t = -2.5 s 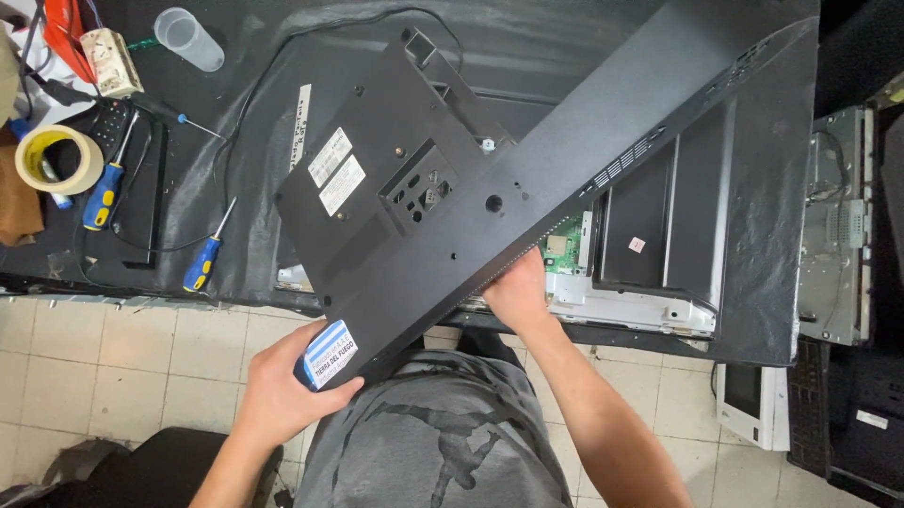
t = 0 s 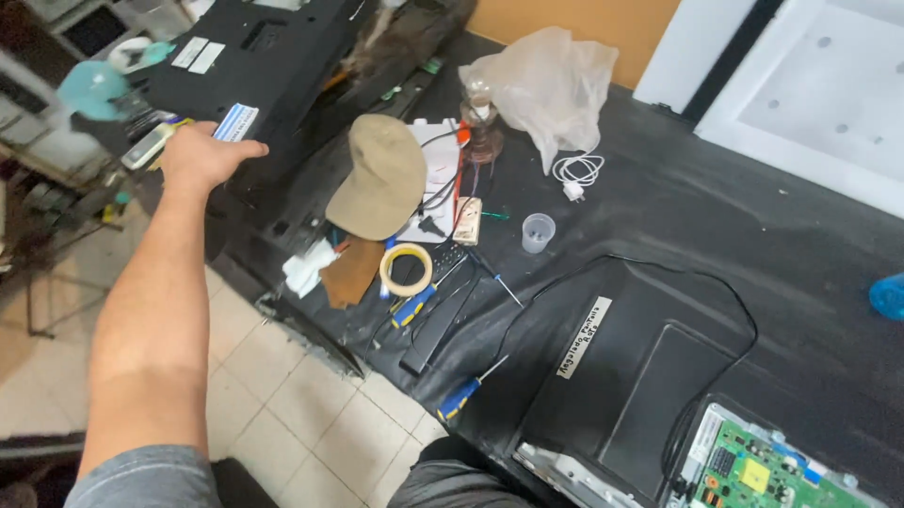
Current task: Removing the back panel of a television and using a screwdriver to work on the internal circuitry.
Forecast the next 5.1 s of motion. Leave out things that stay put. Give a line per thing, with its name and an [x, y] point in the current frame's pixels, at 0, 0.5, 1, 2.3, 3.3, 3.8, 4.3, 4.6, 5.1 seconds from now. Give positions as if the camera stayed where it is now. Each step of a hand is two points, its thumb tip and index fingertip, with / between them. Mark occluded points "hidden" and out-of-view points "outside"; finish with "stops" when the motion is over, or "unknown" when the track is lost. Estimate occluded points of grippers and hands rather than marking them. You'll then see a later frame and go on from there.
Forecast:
black plastic TV back panel: [261, 59] [296, 61] [360, 183] hidden hidden hidden hidden hidden hidden
blue and yellow screwdriver: [469, 389] [469, 389] [469, 389] [480, 373] stops
left hand: [263, 147]/[231, 149] [284, 123]/[249, 112] [354, 243]/[364, 248] [485, 370]/[471, 377] stops

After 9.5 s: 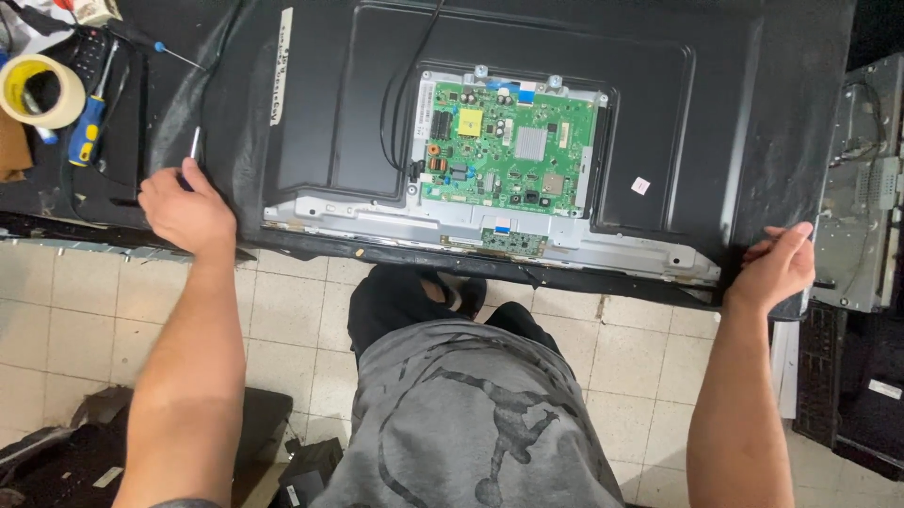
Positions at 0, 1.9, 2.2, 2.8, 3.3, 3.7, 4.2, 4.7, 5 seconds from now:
blue and yellow screwdriver: [189, 169] [142, 206] [160, 238] [218, 142] [215, 146] [239, 161] [332, 181] [387, 172] [388, 172]
left hand: [183, 159]/[179, 174] [69, 210]/[81, 216] [115, 232]/[82, 245] [171, 121]/[177, 117] [162, 120]/[181, 116] [215, 137]/[203, 126] [355, 180]/[345, 178] [421, 171]/[396, 191] [417, 173]/[389, 167]

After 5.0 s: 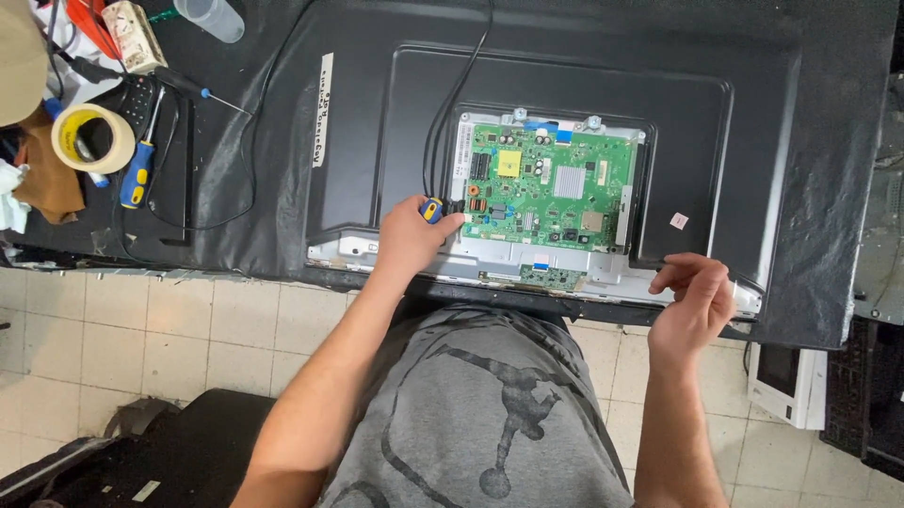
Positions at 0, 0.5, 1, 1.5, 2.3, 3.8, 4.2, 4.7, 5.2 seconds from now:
blue and yellow screwdriver: [431, 213] [431, 211] [422, 212] [403, 205] [405, 203] [419, 197] [421, 194] stops
black power cord: [456, 87] [456, 87] [456, 87] [456, 87] [424, 86] [443, 62] [448, 62] [439, 53] [439, 48]
left hand: [460, 216]/[430, 207] [464, 219]/[429, 205] [453, 208]/[437, 205] [434, 194]/[422, 197] [434, 201]/[432, 218] [439, 203]/[439, 218] [439, 199]/[438, 216] stops
right hand: [729, 272]/[667, 262] [713, 272]/[653, 264] [694, 278]/[643, 273] [567, 260]/[553, 265] [449, 220]/[452, 203] [463, 224]/[459, 195] [463, 208]/[473, 208] [464, 208]/[471, 210] [463, 220]/[469, 212]

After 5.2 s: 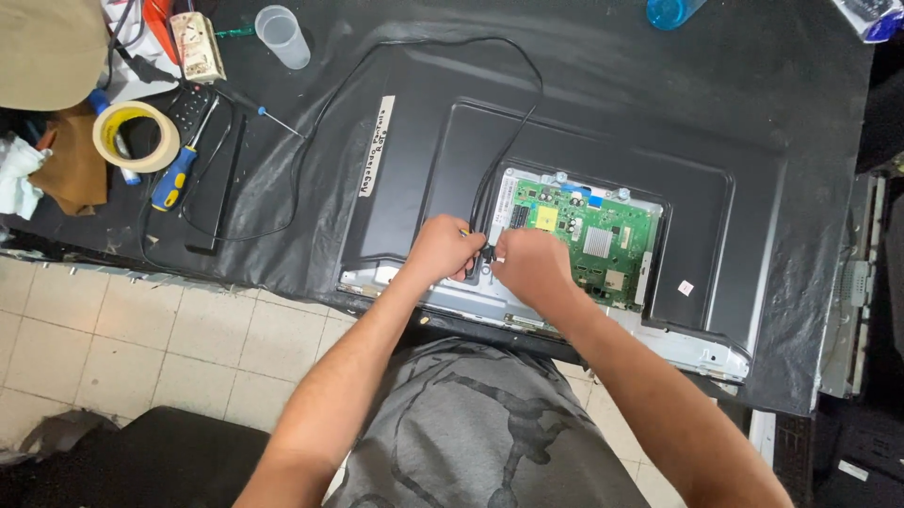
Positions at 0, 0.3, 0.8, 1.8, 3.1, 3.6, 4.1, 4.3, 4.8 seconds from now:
blue and yellow screwdriver: [463, 234] [463, 235] [463, 235] [463, 236] [379, 245] [115, 245] [163, 170] [184, 137] [369, 200]
black power cord: [523, 121] [523, 121] [526, 121] [524, 122] [484, 130] [364, 90] [337, 153] [325, 182] [343, 190]
left hand: [477, 244]/[475, 259] [477, 243]/[475, 259] [477, 243]/[475, 259] [477, 246]/[474, 260] [403, 186]/[402, 198] [92, 221]/[103, 222] unknown
right hand: [496, 266]/[500, 259] [498, 272]/[500, 261] [492, 265]/[499, 257] [493, 264]/[499, 260] [563, 255]/[564, 245] [666, 321]/[658, 318] [656, 303]/[650, 300] [652, 311]/[647, 308] [665, 342]/[660, 335]

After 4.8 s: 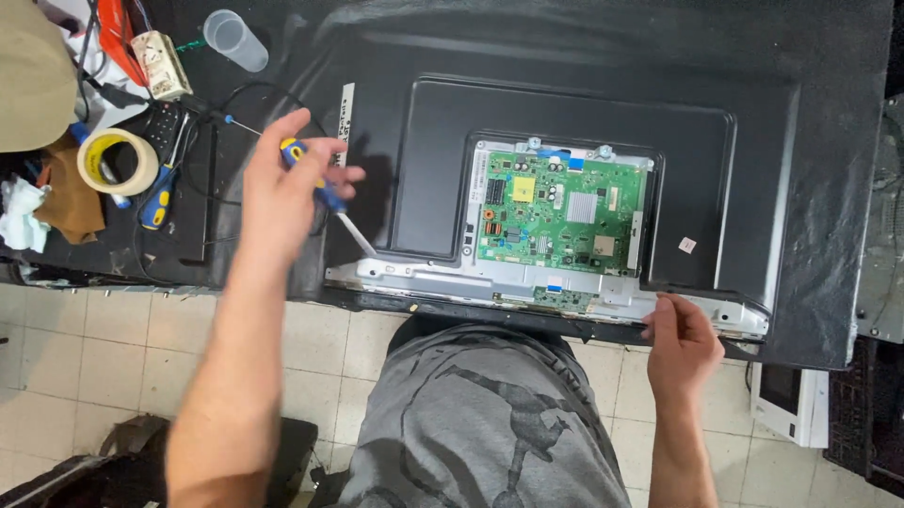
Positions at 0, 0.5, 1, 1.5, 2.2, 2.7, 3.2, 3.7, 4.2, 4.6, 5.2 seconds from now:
blue and yellow screwdriver: [325, 192] [464, 239] [479, 239] [522, 266] [508, 263] [509, 255] [496, 258] [496, 252] [497, 251] [504, 251] [463, 241]
left hand: [324, 157]/[310, 123] [493, 240]/[475, 229] [505, 241]/[490, 229] [527, 277]/[542, 254] [510, 271]/[514, 254] [501, 263]/[496, 268] [501, 252]/[494, 269] [503, 263]/[494, 263] [508, 265]/[491, 258] [513, 261]/[505, 252] [506, 257]/[500, 256]
right hand: [666, 302]/[660, 295] [637, 278]/[634, 272] [617, 289]/[611, 284] [522, 273]/[526, 260] [498, 272]/[509, 246] [509, 261]/[494, 241] [498, 253]/[483, 238] [492, 259]/[478, 229] [487, 261]/[478, 239] [491, 261]/[480, 238] [513, 271]/[509, 251]

